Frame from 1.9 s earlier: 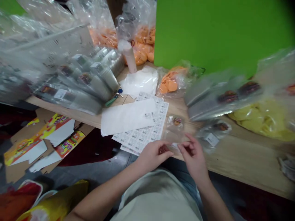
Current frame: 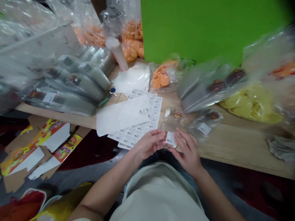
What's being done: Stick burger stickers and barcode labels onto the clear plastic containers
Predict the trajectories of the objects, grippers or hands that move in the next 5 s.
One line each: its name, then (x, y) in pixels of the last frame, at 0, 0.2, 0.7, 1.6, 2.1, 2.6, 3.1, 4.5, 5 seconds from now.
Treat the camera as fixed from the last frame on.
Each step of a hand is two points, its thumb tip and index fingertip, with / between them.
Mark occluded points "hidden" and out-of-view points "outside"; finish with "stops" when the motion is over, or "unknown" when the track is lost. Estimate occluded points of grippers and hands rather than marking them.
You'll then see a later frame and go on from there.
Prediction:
nearly empty white label backing sheet: (124, 115) (124, 115) (124, 114) (120, 169) (115, 165) (105, 182) (107, 177) (127, 170) (121, 162)
small barcode label: (171, 139) (208, 144) (204, 129) stops
clear container with burger sticker: (172, 128) (209, 133) (208, 124) stops
small barcode label: hidden hidden hidden hidden hidden hidden hidden (93, 150) (64, 148)
left hand: (167, 135)/(168, 135) (173, 136)/(173, 133) (135, 124)/(136, 120) (119, 150)/(118, 144) (114, 159)/(121, 153) (120, 151)/(127, 148) (123, 145)/(130, 145) (136, 141)/(135, 139) (98, 155)/(124, 137)
right hand: (174, 150)/(173, 138) (200, 150)/(205, 138) (166, 134)/(164, 123) (145, 177)/(137, 176) (145, 152)/(144, 137) (132, 148)/(128, 143) (139, 142)/(138, 137) (107, 167)/(92, 162) (148, 130)/(149, 118)

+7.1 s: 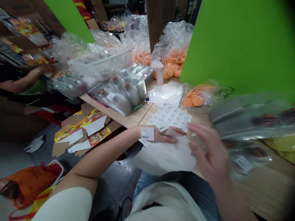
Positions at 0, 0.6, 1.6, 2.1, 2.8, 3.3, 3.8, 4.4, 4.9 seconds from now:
nearly empty white label backing sheet: hidden (167, 150) (154, 107) (164, 95) stops
small barcode label: hidden (162, 119) (162, 109) (162, 105) (174, 161) (174, 164) (177, 163) (182, 164) (181, 161)
small barcode label: hidden (179, 113) (176, 75) (177, 102) (180, 147) (176, 152) (176, 149) (180, 150) (165, 148)
small barcode label: hidden (192, 142) (210, 137) (223, 127) (211, 158) (196, 150) (195, 150) (196, 150) (198, 150)
right hand: (185, 141)/(185, 128) (195, 136)/(199, 123) (219, 137)/(214, 140) (217, 134)/(218, 131) (214, 157)/(217, 152) (199, 149)/(202, 144) (199, 149)/(202, 144) (202, 154)/(211, 145) (198, 162)/(196, 149)

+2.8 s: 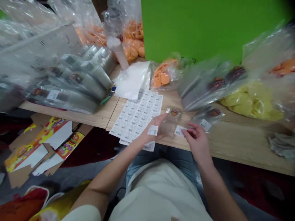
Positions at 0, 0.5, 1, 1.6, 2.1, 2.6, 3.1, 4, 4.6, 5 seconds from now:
small barcode label: (148, 145) (150, 148) (152, 145) (157, 145) (155, 142) (153, 140) (147, 147) (149, 148) (150, 147) (151, 146)
small barcode label: (153, 130) (151, 136) (150, 133) (154, 133) (138, 137) (154, 125) (184, 126) (170, 129) stops
small barcode label: (180, 131) (169, 128) (169, 127) (168, 128) (168, 128) (203, 124) stops
clear container with burger sticker: (171, 123) (170, 121) (169, 120) (169, 120) (169, 120) (206, 119) (205, 117) stops
left hand: (168, 138)/(168, 116) (164, 136)/(162, 118) (163, 129)/(161, 117) (166, 128)/(162, 116) (160, 126)/(158, 120) (177, 128)/(176, 121) (166, 138)/(169, 136) (168, 133)/(160, 117) (163, 136)/(166, 119) (166, 134)/(167, 120)
right hand: (181, 130)/(184, 124) (171, 126)/(173, 120) (170, 126)/(173, 120) (173, 130)/(179, 119) (170, 139)/(166, 128) (206, 135)/(207, 124) (183, 124)/(180, 124) (173, 129)/(177, 120) stops

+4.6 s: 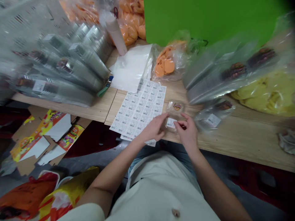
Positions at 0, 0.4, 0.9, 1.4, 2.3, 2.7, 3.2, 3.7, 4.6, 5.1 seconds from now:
small barcode label: (151, 142) (153, 142) (158, 141) (145, 140) (169, 142) (176, 124) (172, 123) (172, 123) (209, 135) (218, 121)
small barcode label: (171, 123) (173, 123) (172, 123) (172, 122) (212, 119) (212, 119) (212, 119) (212, 119) (212, 119) hidden
clear container with burger sticker: (173, 115) (174, 115) (174, 114) (175, 114) (217, 113) (217, 113) (217, 113) (217, 113) (217, 113) hidden
clear container with burger sticker: hidden hidden hidden hidden (177, 115) (177, 115) (175, 115) (175, 115) (217, 127) (222, 116)
left hand: (165, 131)/(170, 113) (168, 129)/(170, 114) (170, 125)/(170, 111) (159, 119)/(157, 110) (185, 128)/(186, 124) (173, 132)/(176, 115) (169, 130)/(171, 113) (170, 124)/(170, 111) (197, 128)/(192, 119) unknown
right hand: (175, 122)/(180, 114) (176, 122)/(181, 114) (177, 124)/(181, 114) (172, 130)/(175, 117) (185, 142)/(181, 138) (181, 123)/(187, 113) (176, 122)/(183, 112) (177, 123)/(184, 112) (204, 142)/(209, 131) (234, 127)/(239, 118)

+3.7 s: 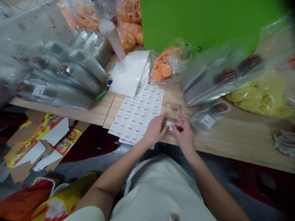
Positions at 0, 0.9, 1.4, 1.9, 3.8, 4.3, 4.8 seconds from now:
small barcode label: (170, 125) (205, 137) (214, 123) (281, 143) stops
clear container with burger sticker: (172, 118) (212, 129) (218, 118) (276, 134) stops
stack of barcoded clear containers: (210, 117) (210, 117) (211, 120) (260, 133) stops
stack of clear containers with burger stickers: (209, 82) (209, 82) (209, 82) (209, 82) (208, 82) (196, 115) (182, 131)
left hand: (168, 127)/(167, 114) (192, 130)/(188, 121) unknown
right hand: (174, 126)/(181, 115) (201, 144)/(204, 132) (229, 128)/(234, 120) (271, 99)/(254, 96) unknown

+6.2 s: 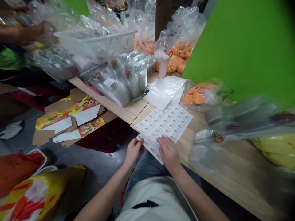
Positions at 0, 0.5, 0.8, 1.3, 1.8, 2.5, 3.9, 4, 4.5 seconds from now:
full sheet of barcode labels: (165, 125) (159, 127) (157, 130) (153, 129) (154, 122) (159, 124) (163, 123) (161, 125) (165, 127)
full sheet of barcode labels: (153, 148) (148, 144) (144, 152) hidden hidden hidden hidden hidden hidden
small barcode label: hidden hidden hidden hidden hidden hidden (138, 145) (132, 149) (195, 165)
left hand: (144, 140)/(143, 141) (128, 142)/(135, 148) (142, 150)/(142, 150) (138, 146)/(135, 140) (139, 138)/(134, 138) (135, 144)/(135, 148) (140, 148)/(141, 149) (138, 147)/(137, 149) (196, 171)/(195, 162)
right hand: (161, 147)/(156, 141) (147, 154)/(145, 147) (146, 156)/(142, 148) unknown

